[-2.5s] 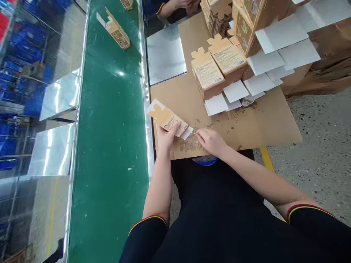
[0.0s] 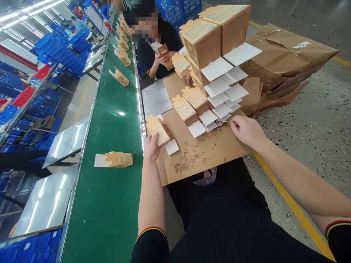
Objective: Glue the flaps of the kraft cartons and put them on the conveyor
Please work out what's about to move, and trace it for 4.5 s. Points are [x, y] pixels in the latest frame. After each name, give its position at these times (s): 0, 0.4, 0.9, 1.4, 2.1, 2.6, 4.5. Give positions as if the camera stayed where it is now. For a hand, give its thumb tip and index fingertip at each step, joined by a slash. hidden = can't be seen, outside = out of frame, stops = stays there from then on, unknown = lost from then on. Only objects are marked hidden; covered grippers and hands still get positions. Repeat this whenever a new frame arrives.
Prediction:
thin glue stick: [227, 122] [224, 128] [195, 154] [211, 156] [216, 153] [228, 145] [201, 158]
kraft carton: [160, 131] [167, 146] [168, 146] [178, 150] [115, 178] [117, 126] [117, 126]
left hand: [158, 131]/[157, 131] [175, 148]/[166, 145] [177, 147]/[165, 145] [189, 154]/[173, 148] [132, 169]/[115, 178] [132, 135]/[128, 130] unknown
right hand: [230, 123]/[231, 128] [226, 131]/[226, 135] [196, 156]/[197, 161] [216, 156]/[217, 163] [220, 155]/[221, 157] [233, 147]/[234, 151] [207, 160]/[207, 165]

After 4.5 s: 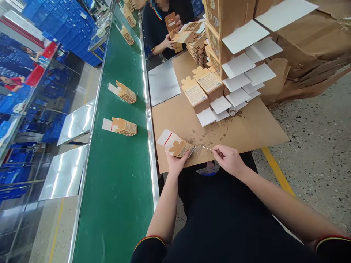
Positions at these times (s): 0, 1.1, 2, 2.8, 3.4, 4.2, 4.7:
thin glue stick: [208, 148] [218, 145] [240, 112] [201, 151] [215, 154] [223, 141] [234, 111]
kraft carton: hidden [119, 163] [124, 102] stops
kraft carton: hidden [171, 100] [166, 107] [177, 137] [186, 143] [123, 169] [125, 141]
right hand: [213, 151]/[213, 156] [226, 148]/[226, 154] [246, 116]/[242, 120] [203, 152]/[203, 158] [220, 156]/[220, 162] [229, 143]/[229, 148] [239, 114]/[236, 118]

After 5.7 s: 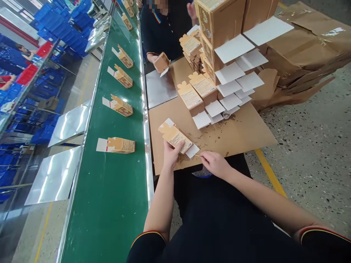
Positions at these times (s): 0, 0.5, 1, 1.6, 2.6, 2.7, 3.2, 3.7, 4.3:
thin glue stick: [199, 156] [212, 152] [213, 154] [223, 144] [230, 115] [227, 123] [200, 147] [219, 149] [219, 144]
kraft carton: [177, 138] [185, 145] [158, 145] [113, 145] stops
kraft carton: hidden [171, 102] [171, 102] [171, 102] [175, 135] [176, 135] [178, 135] [183, 142] [116, 165]
left hand: [183, 141]/[173, 136] [195, 151]/[178, 143] unknown
right hand: [201, 156]/[201, 162] [218, 154]/[218, 159] [218, 156]/[218, 162] [229, 146]/[228, 151] [232, 119]/[234, 123] [228, 128]/[228, 131] [203, 149]/[203, 154] [224, 152]/[223, 157] [225, 148]/[225, 152]

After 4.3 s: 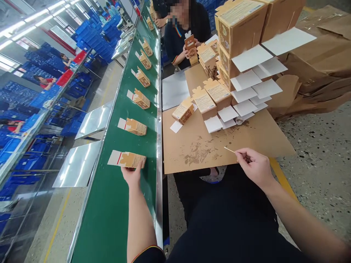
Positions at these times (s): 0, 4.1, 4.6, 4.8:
thin glue stick: [230, 150] [243, 147] [241, 121] [242, 121]
kraft carton: [131, 160] [139, 106] stops
kraft carton: hidden [182, 116] [178, 145] [175, 150]
left hand: [144, 157]/[130, 158] [182, 111]/[179, 114] [180, 153]/[168, 141] [167, 143]/[162, 140]
right hand: [236, 154]/[235, 158] [249, 150]/[248, 154] [245, 124]/[246, 128] [247, 123]/[247, 127]

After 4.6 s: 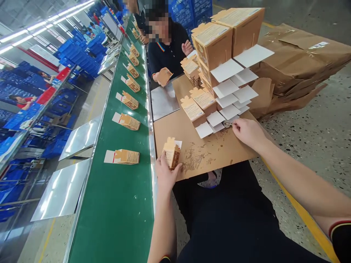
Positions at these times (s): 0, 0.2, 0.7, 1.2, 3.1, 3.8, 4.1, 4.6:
thin glue stick: [229, 123] [230, 123] [217, 152] [198, 164] [219, 150] [232, 123] [218, 152] [201, 161]
kraft carton: [172, 153] [170, 159] [170, 150] [178, 148] [125, 134] stops
kraft carton: hidden hidden [171, 117] [171, 117] [171, 117] [170, 136] [175, 147] [179, 149]
left hand: [175, 161]/[162, 151] [160, 153]/[155, 151] [174, 154]/[169, 147] [186, 153]/[176, 147] [160, 118]/[156, 116] [170, 138]/[170, 136] [182, 155]/[178, 149] [188, 157]/[180, 149]
right hand: [232, 126]/[234, 130] [234, 125]/[235, 129] [222, 154]/[221, 158] [201, 164]/[202, 170] [225, 150]/[226, 155] [238, 126]/[238, 129] [224, 154]/[223, 157] [206, 164]/[206, 169]

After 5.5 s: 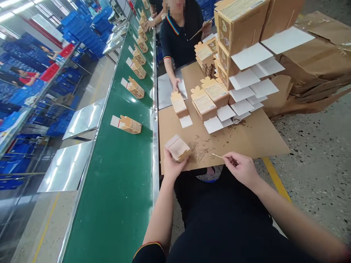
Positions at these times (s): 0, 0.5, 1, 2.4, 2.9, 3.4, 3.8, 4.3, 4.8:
thin glue stick: [218, 156] [233, 147] [237, 120] [222, 151] [227, 147] [238, 146] [243, 128] [238, 122] [199, 156]
kraft carton: [178, 149] [139, 124] stops
kraft carton: [179, 106] [179, 106] [178, 124] [189, 143] [155, 153] [129, 160] stops
kraft carton: hidden hidden hidden hidden hidden [179, 113] [181, 111] [167, 128] [182, 137]
left hand: [185, 157]/[171, 149] [130, 168]/[106, 175] [180, 122]/[174, 122] [197, 152]/[187, 141] [165, 156]/[153, 152] [121, 166]/[97, 174] [183, 114]/[172, 103] [172, 133]/[165, 128] [185, 143]/[178, 139]
right hand: [223, 157]/[224, 163] [239, 149]/[239, 154] [241, 122]/[242, 128] [227, 153]/[227, 158] [232, 150]/[231, 155] [242, 148]/[241, 153] [247, 133]/[246, 136] [242, 127]/[241, 131] [202, 156]/[203, 162]

